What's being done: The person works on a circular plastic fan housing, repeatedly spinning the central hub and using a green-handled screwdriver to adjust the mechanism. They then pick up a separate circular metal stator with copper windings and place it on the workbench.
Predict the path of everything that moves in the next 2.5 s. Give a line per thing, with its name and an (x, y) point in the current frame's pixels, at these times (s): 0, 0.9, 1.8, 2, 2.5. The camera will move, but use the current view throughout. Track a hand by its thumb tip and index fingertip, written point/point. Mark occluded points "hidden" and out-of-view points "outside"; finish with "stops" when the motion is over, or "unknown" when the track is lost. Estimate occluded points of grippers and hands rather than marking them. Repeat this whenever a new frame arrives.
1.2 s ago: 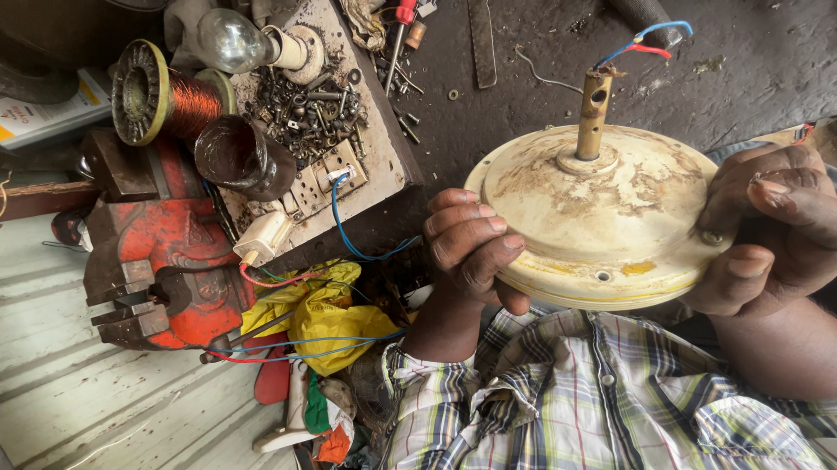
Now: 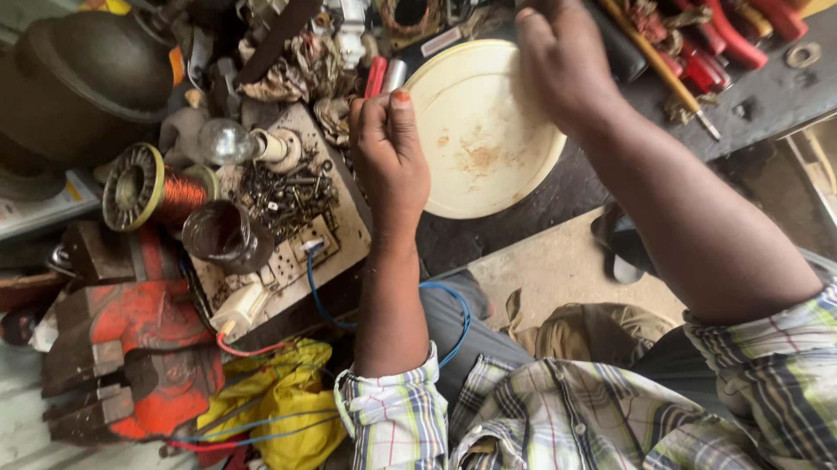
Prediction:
cream circular fan housing: (481, 128) (463, 122) (452, 122) (448, 121) (447, 117)
dark grey metal hammer-like tool: (617, 47) (614, 41) (649, 72) (661, 83) (530, 165)
left hand: (401, 95)/(406, 110) (390, 84)/(390, 99) (386, 80)/(389, 97) stops
right hand: (529, 10)/(521, 1) outside outside (616, 96)/(679, 31) (527, 217)/(555, 161)

